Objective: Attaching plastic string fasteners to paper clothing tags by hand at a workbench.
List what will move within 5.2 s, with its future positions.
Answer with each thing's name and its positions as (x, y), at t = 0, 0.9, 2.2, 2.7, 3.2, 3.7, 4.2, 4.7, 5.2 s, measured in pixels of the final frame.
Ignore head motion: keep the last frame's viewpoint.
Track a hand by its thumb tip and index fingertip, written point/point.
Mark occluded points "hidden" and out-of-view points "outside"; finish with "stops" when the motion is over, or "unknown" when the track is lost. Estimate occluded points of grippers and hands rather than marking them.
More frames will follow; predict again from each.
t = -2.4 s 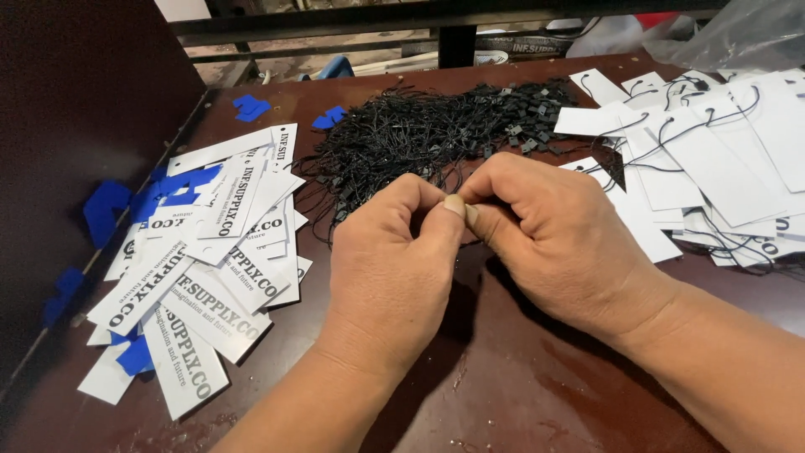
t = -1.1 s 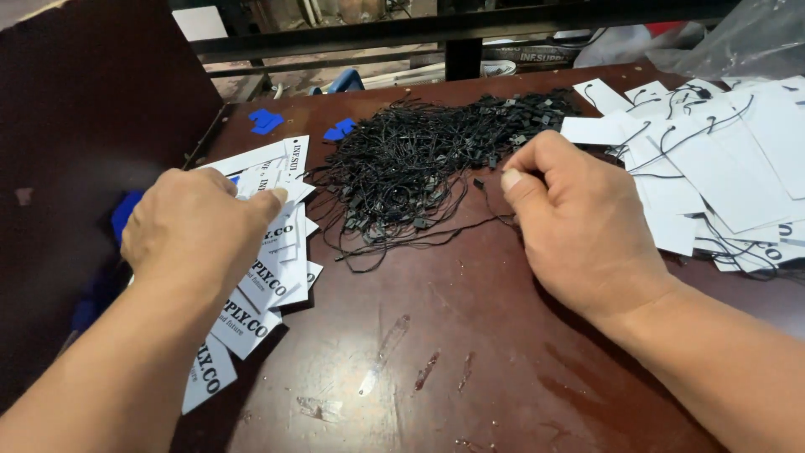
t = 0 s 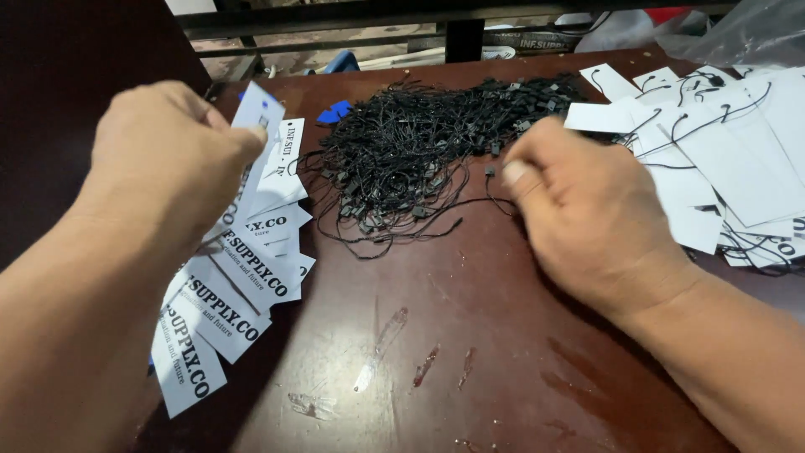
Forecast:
white printed paper tag: (248, 157) (394, 185) (397, 182) (434, 186) (470, 214) (463, 221) (469, 224) (478, 243) (490, 257)
black string fastener: (501, 201) (554, 186) hidden (493, 177) (495, 211) (488, 207) (452, 196) hidden hidden
left hand: (248, 137)/(234, 151) (389, 153)/(382, 172) (391, 148)/(385, 172) (430, 166)/(430, 156) (476, 207)/(499, 167) (473, 194)/(497, 169) (484, 201)/(501, 164) (465, 179)/(481, 187) (467, 185)/(470, 202)
right hand: (519, 162)/(521, 179) (619, 128)/(601, 132) (518, 163)/(508, 176) (509, 151)/(507, 163) (497, 168)/(498, 185) (501, 167)/(498, 189) (496, 174)/(496, 199) (485, 182)/(493, 204) (482, 193)/(473, 211)

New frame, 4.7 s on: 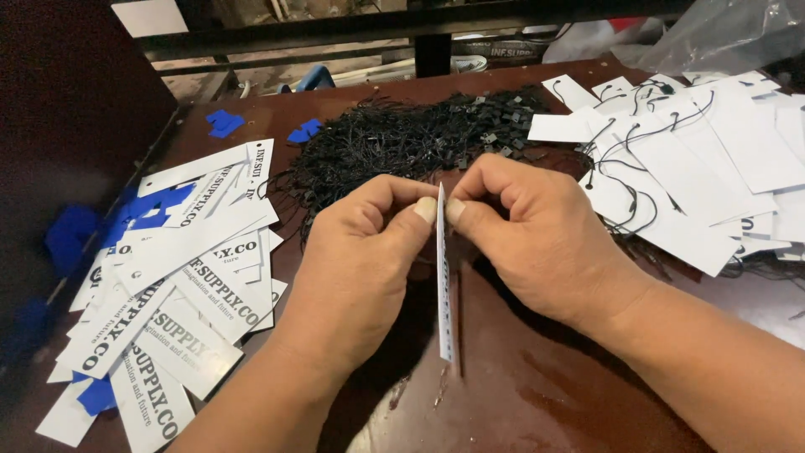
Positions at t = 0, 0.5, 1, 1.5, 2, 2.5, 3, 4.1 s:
white printed paper tag: (444, 271) (456, 285) (462, 298) (463, 295) (479, 292) (464, 282) (503, 194) (496, 162)
black string fastener: hidden hidden hidden hidden hidden (435, 205) (472, 151) (467, 180)
left hand: (431, 204)/(448, 210) (434, 208)/(438, 225) (432, 210)/(432, 229) (431, 210)/(420, 231) (432, 210)/(420, 230) (420, 206)/(414, 232) (356, 185)/(344, 204) (420, 221)/(411, 229)
right hand: (452, 205)/(460, 225) (449, 217)/(442, 234) (445, 221)/(449, 234) (445, 218)/(457, 231) (457, 220)/(440, 231) (458, 231)/(433, 222) (526, 149)/(529, 164) (520, 164)/(533, 104)

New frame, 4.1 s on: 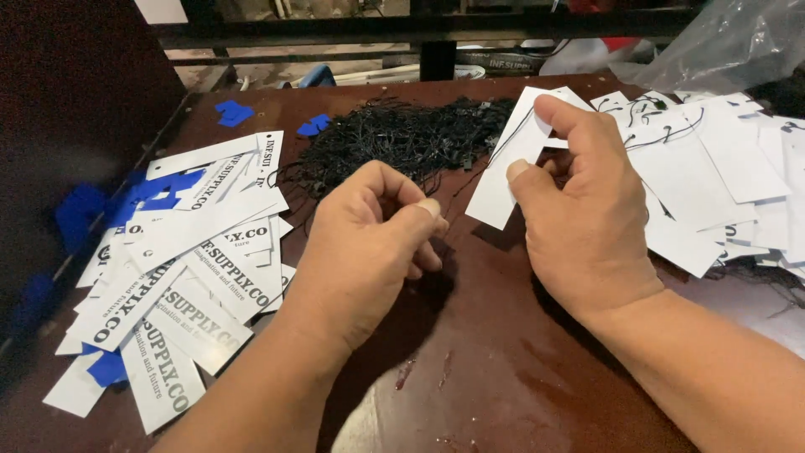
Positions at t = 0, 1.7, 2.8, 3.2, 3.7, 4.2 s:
white printed paper tag: (508, 157) (504, 162) (650, 171) (709, 174) stops
black string fastener: (484, 170) (502, 158) (644, 161) (714, 163) stops
left hand: (432, 211)/(423, 219) (399, 211)/(407, 222) (382, 196)/(383, 178) (394, 204)/(398, 191) (403, 209)/(406, 203) (406, 213)/(410, 213)
right hand: (527, 163)/(540, 108) (519, 174)/(537, 118) (662, 109)/(676, 58) (468, 187)/(470, 158) (467, 188)/(471, 173) (487, 185)/(490, 193)

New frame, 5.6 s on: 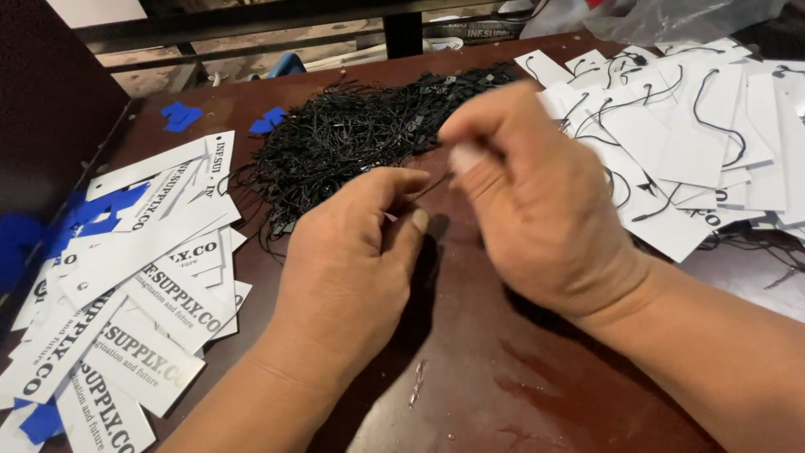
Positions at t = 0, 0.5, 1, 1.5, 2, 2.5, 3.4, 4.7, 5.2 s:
black string fastener: (434, 186) (488, 167) (481, 156) (437, 226) (414, 230) (417, 214) (423, 236) (418, 244) (448, 235)
left hand: (419, 223)/(428, 183) (398, 213)/(414, 207) (362, 206)/(378, 199) (375, 194)/(385, 198) (400, 217)/(398, 179) (392, 204)/(397, 187) (407, 214)/(412, 197) (409, 219)/(414, 198) (401, 206)/(406, 196)
right hand: (463, 149)/(453, 143) (616, 84)/(608, 68) (657, 77)/(651, 54) (504, 151)/(481, 140) (418, 229)/(410, 212) (439, 216)/(411, 213) (430, 214)/(429, 225) (416, 227)/(430, 239) (439, 192)/(446, 214)

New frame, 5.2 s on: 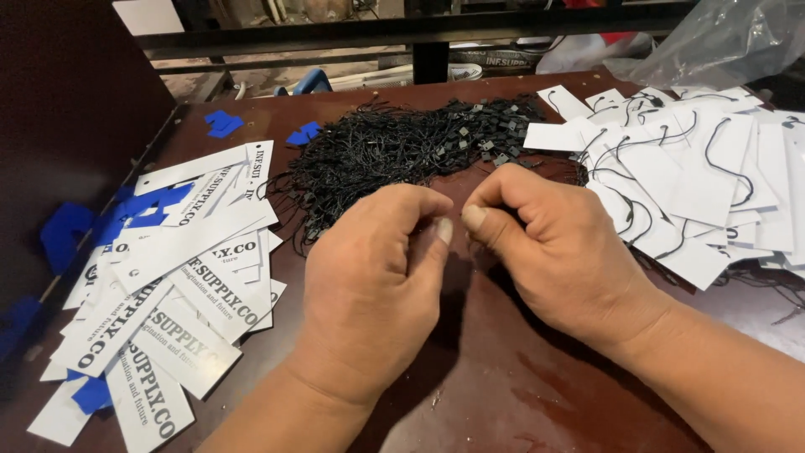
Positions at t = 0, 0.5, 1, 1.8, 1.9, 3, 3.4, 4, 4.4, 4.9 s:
white printed paper tag: (189, 245) (189, 245) (187, 233) (470, 216) (472, 215) (458, 280) (453, 280) (448, 275) (447, 285) (460, 300)
left hand: (437, 222)/(443, 214) (165, 228)/(123, 209) (172, 261)/(114, 278) (450, 195)/(433, 161) (457, 200)/(433, 154) (475, 212)/(491, 202) (468, 206)/(485, 201) (463, 202)/(485, 206) (453, 214)/(464, 226) (458, 214)/(449, 243)
right hand: (470, 213)/(474, 232) (477, 213)/(480, 243) (480, 210)/(484, 240) (481, 200)/(492, 223) (484, 195)/(496, 219) (482, 203)/(486, 229) (482, 202)/(490, 231) (476, 204)/(488, 234) (468, 211)/(474, 242) (465, 219)/(476, 250)

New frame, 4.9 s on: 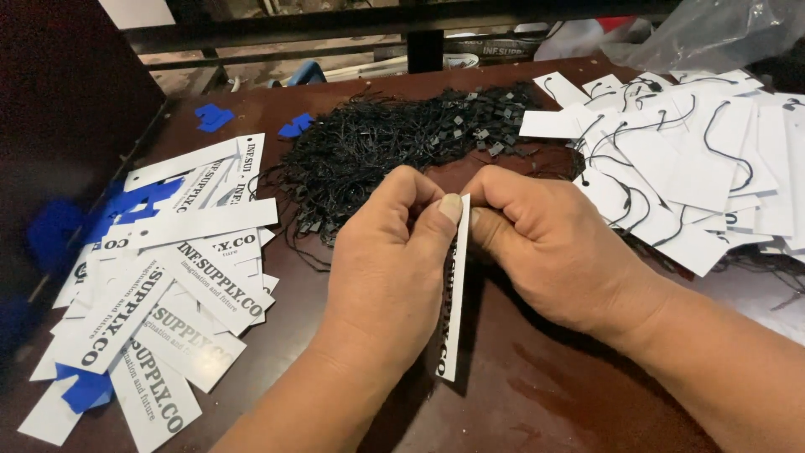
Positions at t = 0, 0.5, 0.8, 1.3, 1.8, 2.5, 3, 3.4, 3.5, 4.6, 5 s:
white printed paper tag: (454, 289) (457, 287) (462, 281) (493, 201) (509, 183) (557, 176) (695, 159) (683, 168) stops
black string fastener: hidden hidden (456, 222) (457, 161) (467, 152) (562, 166) (683, 127) hidden hidden hidden hidden
left hand: (451, 204)/(443, 233) (442, 201)/(438, 231) (436, 203)/(435, 234) (397, 176)/(386, 192) (362, 165)/(345, 193) (509, 266)/(496, 273) (502, 269)/(480, 279) (504, 267)/(485, 281) (507, 270)/(488, 284) (510, 278)/(490, 290) (501, 267)/(487, 281)
right hand: (458, 209)/(470, 240) (458, 234)/(460, 242) (471, 230)/(457, 231) (519, 166)/(519, 176) (538, 154)/(538, 165) (593, 125)/(591, 137) (739, 74)/(758, 30) (661, 164)/(666, 117) (661, 164)/(665, 117) (654, 171)/(649, 135) (656, 169)/(650, 133)

